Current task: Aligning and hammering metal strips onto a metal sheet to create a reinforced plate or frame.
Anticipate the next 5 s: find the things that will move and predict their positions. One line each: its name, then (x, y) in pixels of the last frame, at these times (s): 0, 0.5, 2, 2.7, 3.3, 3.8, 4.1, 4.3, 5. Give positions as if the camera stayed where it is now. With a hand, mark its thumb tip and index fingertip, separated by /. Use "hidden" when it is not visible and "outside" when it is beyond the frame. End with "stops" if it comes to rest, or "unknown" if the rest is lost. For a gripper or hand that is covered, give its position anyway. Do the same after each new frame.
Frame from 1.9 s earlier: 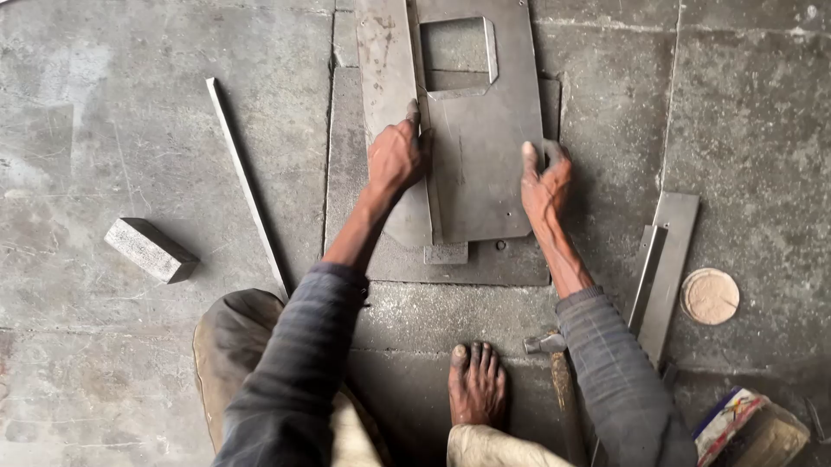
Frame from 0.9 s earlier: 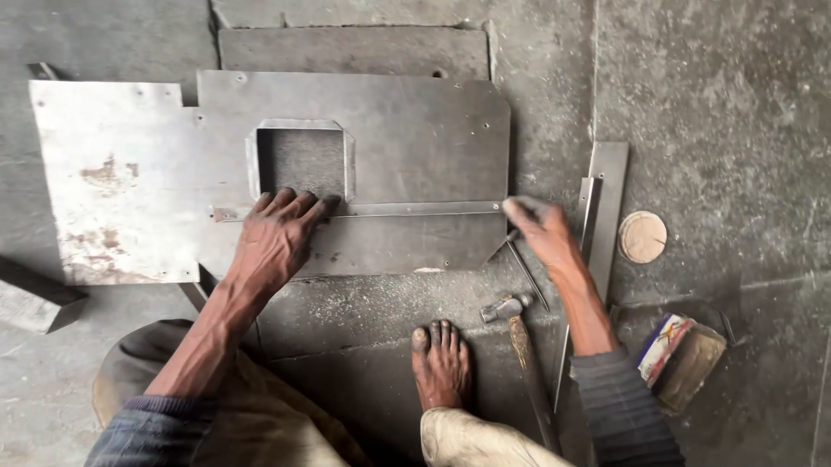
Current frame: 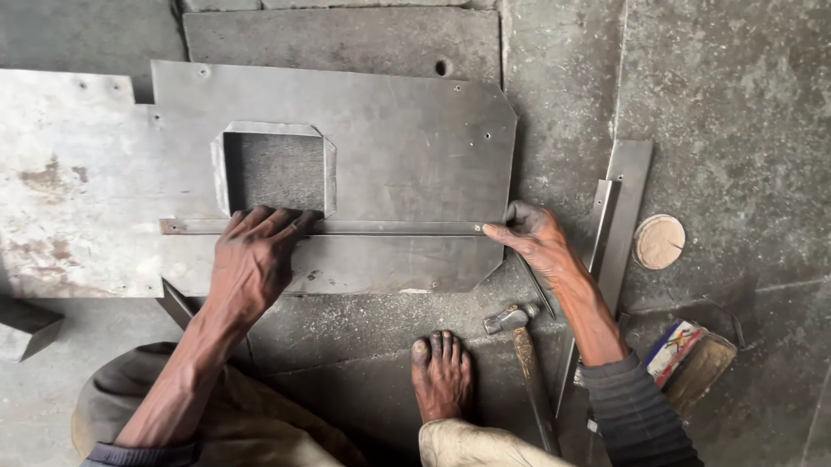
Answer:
left hand: (274, 243)/(312, 208) (309, 258)/(308, 207) (304, 250)/(327, 205) (299, 248)/(329, 202) (305, 239)/(323, 192) (417, 290)/(443, 258) (416, 287)/(442, 258) (420, 287)/(441, 259) (422, 288)/(450, 250)
right hand: (488, 233)/(500, 233) (482, 229)/(491, 219) (499, 231)/(506, 224) (494, 226)/(518, 205) (500, 223)/(503, 217) (508, 224)/(503, 213) (512, 222)/(509, 210) (494, 233)/(487, 225) (506, 214)/(494, 213)

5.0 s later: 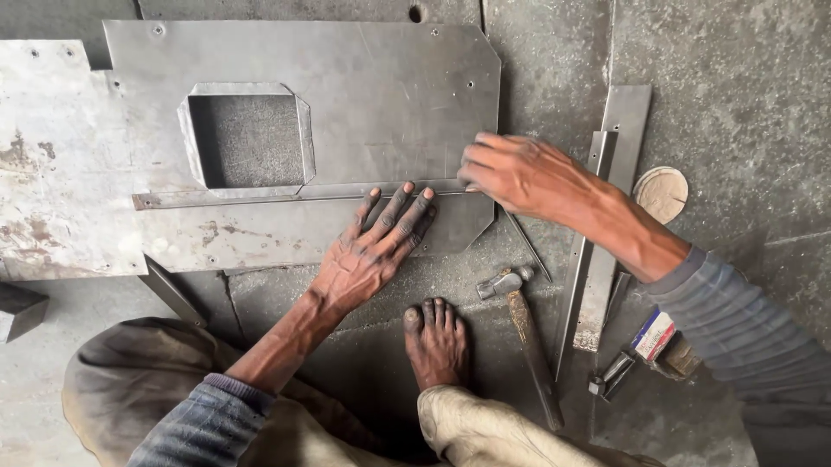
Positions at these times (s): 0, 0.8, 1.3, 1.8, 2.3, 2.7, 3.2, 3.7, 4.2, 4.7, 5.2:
large metal sheet with square cutout: (171, 145) (170, 137) (178, 137) (179, 142) (156, 136) (149, 128) (145, 123) (142, 122) (140, 123) (136, 120) (128, 118)
narrow metal strip with end holes: (305, 193) (305, 190) (305, 197) (302, 201) (305, 186) (302, 174) (299, 167) (297, 165) (293, 173) (280, 176) (272, 174)
left hand: (402, 253)/(430, 213) (395, 251)/(436, 218) (402, 220)/(418, 181) (405, 223)/(417, 201) (385, 194)/(403, 174) (383, 171)/(394, 157) (383, 170)/(392, 155) (388, 169)/(393, 152) (378, 180)/(394, 165) (373, 187)/(382, 171) (366, 186)/(373, 178)
right hand: (488, 173)/(475, 173) (499, 195)/(479, 187) (481, 212)/(462, 205) (474, 215)/(469, 195) (467, 194)/(462, 167) (466, 178)/(460, 162) (467, 174)/(458, 153) (467, 171)/(451, 159) (465, 174)/(457, 155) (453, 180)/(446, 170) (449, 180)/(440, 167)

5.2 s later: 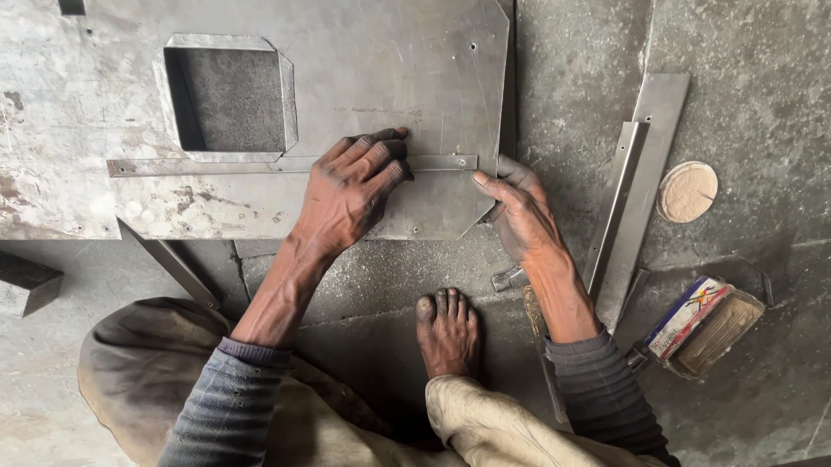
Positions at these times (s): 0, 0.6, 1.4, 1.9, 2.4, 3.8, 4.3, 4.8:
large metal sheet with square cutout: (148, 104) (145, 111) outside (160, 18) (169, 0) (296, 89) stops
narrow metal strip with end holes: (293, 165) (304, 168) outside (124, 24) (123, 17) (281, 151) stops
ball-peen hammer with wooden handle: (538, 335) (538, 335) (538, 335) (538, 335) (538, 335) (525, 298) (371, 202) (402, 187)
rectangular steel block: hidden hidden hidden (340, 160) (538, 127) stops
left hand: (389, 182)/(398, 175) (239, 181)/(245, 137) (207, 160)/(246, 145) (228, 161)/(249, 152) (241, 152)/(266, 136) (225, 63)/(188, 40) (249, 67)/(245, 64) unknown
right hand: (478, 180)/(469, 165) (485, 163)/(482, 157) (324, 133)/(306, 127) (350, 185)/(380, 116) (296, 149)/(281, 127) (542, 337)/(534, 316) (448, 234)/(427, 195) (463, 230)/(451, 210)

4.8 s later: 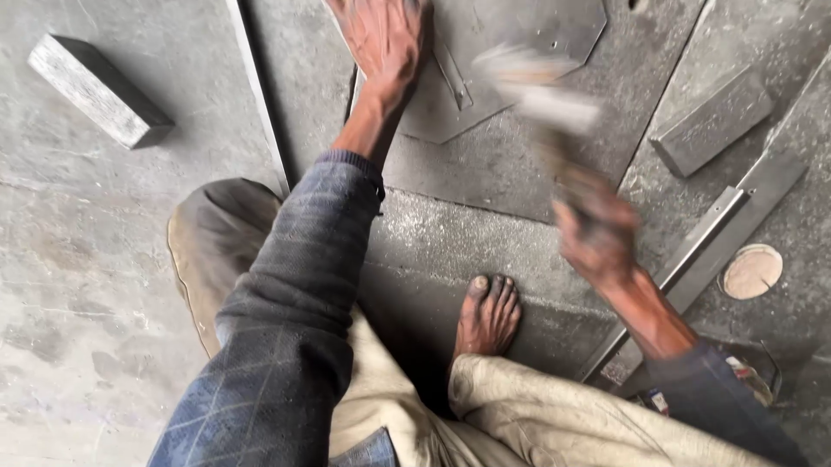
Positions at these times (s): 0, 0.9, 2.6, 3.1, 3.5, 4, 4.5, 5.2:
large metal sheet with square cutout: (474, 29) (474, 29) (474, 29) (474, 29) (474, 29) outside (480, 26) (448, 60)
narrow metal strip with end holes: (447, 67) (447, 67) (447, 67) (447, 67) (447, 67) outside outside outside
ball-peen hammer with wooden handle: (558, 145) (556, 148) (573, 120) (557, 143) (527, 158) (585, 288) stops
right hand: (568, 209)/(571, 186) (584, 211)/(586, 198) (581, 197)/(576, 169) (556, 209)/(575, 165) (539, 215)/(546, 173) (681, 264)/(680, 250) (659, 332)/(664, 324) (490, 283)/(509, 276)

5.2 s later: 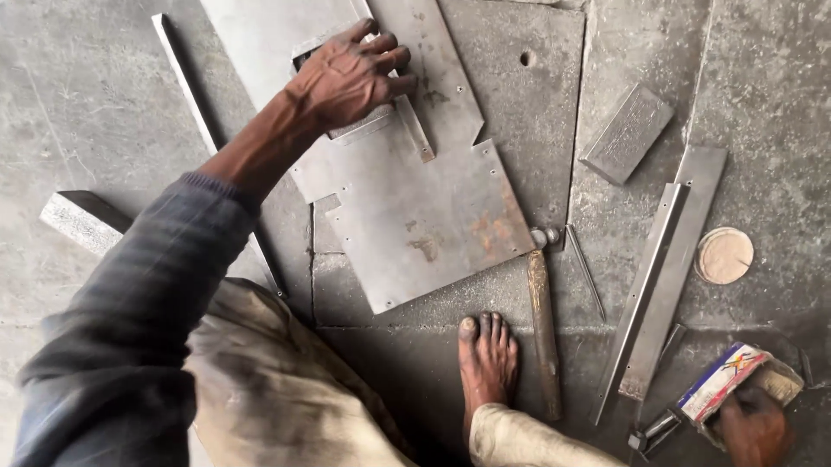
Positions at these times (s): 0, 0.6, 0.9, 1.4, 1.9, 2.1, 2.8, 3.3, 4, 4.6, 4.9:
large metal sheet with square cutout: (377, 143) (432, 123) (454, 60) (467, 269) (381, 258) (370, 258) (370, 252) (368, 258) (372, 254) (377, 235) (382, 242)
narrow metal strip with end holes: (393, 84) (373, 19) (326, 46) (310, 194) (273, 240) (264, 251) (262, 248) (265, 253) (270, 251) (265, 242) (258, 247)
left hand: (391, 86)/(416, 82) (427, 65)/(456, 62) (431, 65)/(467, 66) (416, 202)/(456, 182) (369, 247)/(409, 226) (358, 250)/(392, 223) (363, 247)/(394, 213) (362, 249)/(395, 218) (368, 245)/(398, 211) (367, 233)/(390, 204) (372, 219)/(412, 189)
right hand: (466, 327)/(489, 315) (669, 322)/(669, 314) (530, 327)/(531, 321) unknown

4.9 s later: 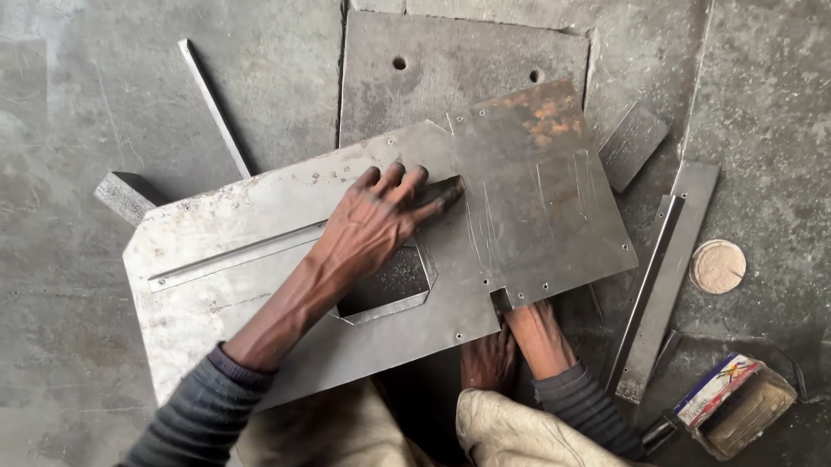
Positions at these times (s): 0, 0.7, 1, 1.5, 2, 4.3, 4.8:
large metal sheet with square cutout: (415, 233) (489, 246) (455, 155) (430, 154) (416, 166) stops
narrow metal strip with end holes: (308, 233) (351, 231) (389, 57) (412, 56) (387, 77) stops
ball-peen hammer with wooden handle: hidden hidden (557, 352) (561, 325) (614, 294) (647, 175) (733, 247)
left hand: (407, 214)/(444, 187) (420, 199)/(474, 190) (434, 78)/(497, 126) (434, 96)/(459, 142) (428, 127)/(461, 145) unknown
right hand: (456, 137)/(418, 133) (779, 201)/(648, 163) (570, 242)/(586, 222) (548, 355)/(576, 333) (593, 312)/(613, 291) (630, 247)/(620, 241) (666, 280)/(645, 243)

